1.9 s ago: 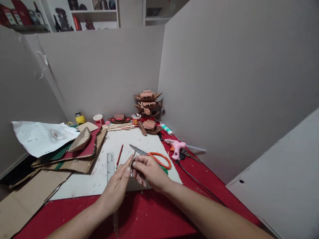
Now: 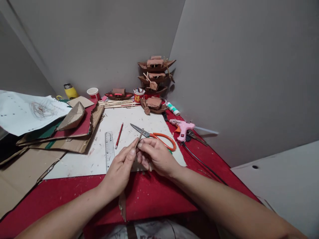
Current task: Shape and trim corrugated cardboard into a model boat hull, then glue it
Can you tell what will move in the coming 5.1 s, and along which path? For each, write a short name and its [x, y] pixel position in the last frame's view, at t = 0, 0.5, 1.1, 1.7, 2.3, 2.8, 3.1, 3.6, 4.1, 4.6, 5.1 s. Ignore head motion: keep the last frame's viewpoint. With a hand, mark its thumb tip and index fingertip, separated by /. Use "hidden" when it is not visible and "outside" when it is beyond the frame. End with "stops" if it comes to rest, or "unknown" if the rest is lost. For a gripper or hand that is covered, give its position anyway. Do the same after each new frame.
pointed corrugated cardboard hull piece: [128, 174] [128, 173] [129, 172] [131, 174] [130, 178] [130, 182] [130, 188] [123, 188] [124, 193] [121, 190] [120, 186]
left hand: [135, 149]/[139, 140] [135, 147]/[147, 150] [138, 150]/[139, 139] [137, 150]/[145, 155] [138, 153]/[143, 161] [138, 154]/[144, 156] [133, 150]/[125, 164] [128, 145]/[125, 157] [130, 149]/[129, 162] [131, 152]/[122, 162] [127, 148]/[124, 158]
right hand: [136, 145]/[137, 153] [137, 145]/[137, 152] [137, 145]/[140, 154] [141, 148]/[142, 156] [137, 147]/[141, 159] [138, 154]/[144, 163] [136, 161]/[147, 168] [134, 160]/[130, 152] [132, 160]/[130, 162] [134, 156]/[134, 160] [131, 159]/[131, 155]

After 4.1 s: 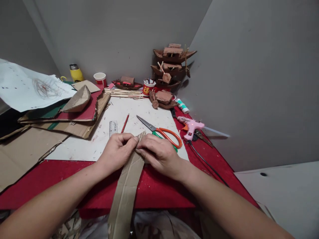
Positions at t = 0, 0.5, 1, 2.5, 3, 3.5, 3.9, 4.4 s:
pointed corrugated cardboard hull piece: [128, 182] [125, 179] [124, 174] [125, 172] [130, 174] [132, 172] [132, 169] [127, 165]
left hand: [138, 139]/[136, 152] [139, 143]/[129, 152] [134, 138]/[130, 148] [136, 137]/[132, 149] [138, 139]/[130, 151] [136, 138]/[128, 149] [140, 141]/[132, 152] [138, 139]/[134, 150]
right hand: [139, 150]/[136, 152] [142, 147]/[141, 150] [137, 150]/[137, 145] [139, 150]/[137, 152] [142, 149]/[138, 149] [140, 147]/[137, 147] [139, 147]/[137, 149] [140, 150]/[135, 149]

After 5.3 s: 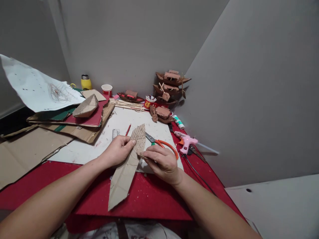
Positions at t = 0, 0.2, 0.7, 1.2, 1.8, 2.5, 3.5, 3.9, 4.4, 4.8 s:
pointed corrugated cardboard hull piece: [128, 165] [127, 164] [126, 159] [131, 168] [140, 173] [140, 170] [140, 173] [137, 170] [137, 165] [132, 158]
left hand: [138, 142]/[135, 151] [138, 141]/[134, 151] [132, 136]/[126, 144] [139, 145]/[138, 152] [143, 152]/[141, 160] [143, 150]/[143, 156] [143, 152]/[141, 158] [142, 147]/[141, 149] [139, 137]/[137, 148] [132, 134]/[133, 143]
right hand: [145, 158]/[140, 156] [145, 157]/[141, 156] [148, 146]/[149, 146] [142, 149]/[140, 146] [146, 150]/[143, 153] [144, 148]/[143, 149] [146, 149]/[146, 150] [146, 146]/[148, 147] [149, 141]/[148, 144] [144, 159]/[138, 158]

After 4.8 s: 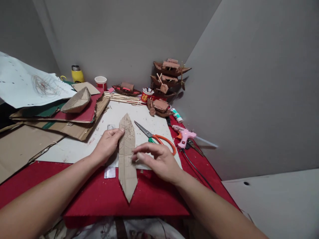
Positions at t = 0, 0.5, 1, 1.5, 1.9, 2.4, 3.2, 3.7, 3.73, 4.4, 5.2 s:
pointed corrugated cardboard hull piece: [127, 156] [131, 166] [134, 170] [132, 174] [129, 169] [133, 161] [135, 152] [134, 149] [134, 149] [137, 145] [138, 142]
left hand: [127, 130]/[128, 139] [134, 137]/[134, 151] [136, 140]/[132, 154] [138, 140]/[134, 153] [135, 137]/[134, 152] [144, 152]/[145, 155] [142, 150]/[141, 156] [137, 147]/[137, 153] stops
right hand: [139, 158]/[133, 156] [134, 153]/[131, 146] [135, 150]/[135, 152] [137, 154]/[137, 157] [133, 157]/[132, 151] [142, 145]/[142, 149] [141, 144]/[140, 146] [139, 147]/[137, 147] [139, 146]/[137, 145] [141, 150]/[135, 149] [141, 150]/[135, 150]

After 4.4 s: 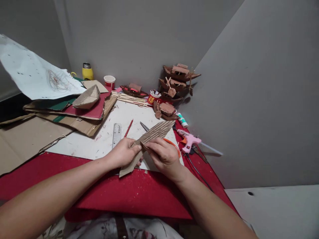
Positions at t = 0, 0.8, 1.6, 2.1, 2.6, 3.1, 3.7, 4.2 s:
pointed corrugated cardboard hull piece: [144, 144] [145, 142] [145, 140] [149, 135] [139, 128] [145, 123] [139, 140] [142, 143]
brown cardboard liner scrap: hidden [141, 145] [145, 146] [148, 143] [150, 144] [112, 218] stops
left hand: [143, 146]/[143, 152] [144, 148]/[144, 150] [145, 149]/[144, 152] [146, 148]/[144, 148] [140, 137]/[138, 138] [140, 134]/[139, 138] [144, 140]/[145, 141] [143, 145]/[144, 153]
right hand: [148, 149]/[142, 148] [148, 150]/[142, 149] [147, 148]/[144, 149] [149, 143]/[148, 142] [151, 146]/[149, 149] [151, 143]/[148, 140] [148, 141]/[151, 144] [145, 149]/[146, 156]

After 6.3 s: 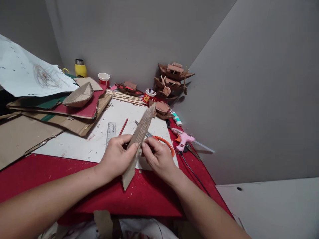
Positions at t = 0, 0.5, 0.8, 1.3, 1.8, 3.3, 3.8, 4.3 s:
pointed corrugated cardboard hull piece: [137, 143] [137, 142] [139, 144] [134, 146] [136, 143] [136, 145] [131, 150] [135, 151]
left hand: [138, 145]/[142, 148] [137, 145]/[141, 148] [137, 147]/[138, 156] [139, 143]/[141, 141] [137, 146]/[145, 143] [143, 145]/[144, 136] [140, 139]/[140, 141] [139, 142]/[139, 152]
right hand: [141, 145]/[143, 152] [140, 147]/[138, 148] [140, 148]/[139, 153] [150, 138]/[150, 143] [141, 145]/[141, 148] [144, 140]/[148, 135] [138, 148]/[141, 139] [141, 145]/[142, 155]

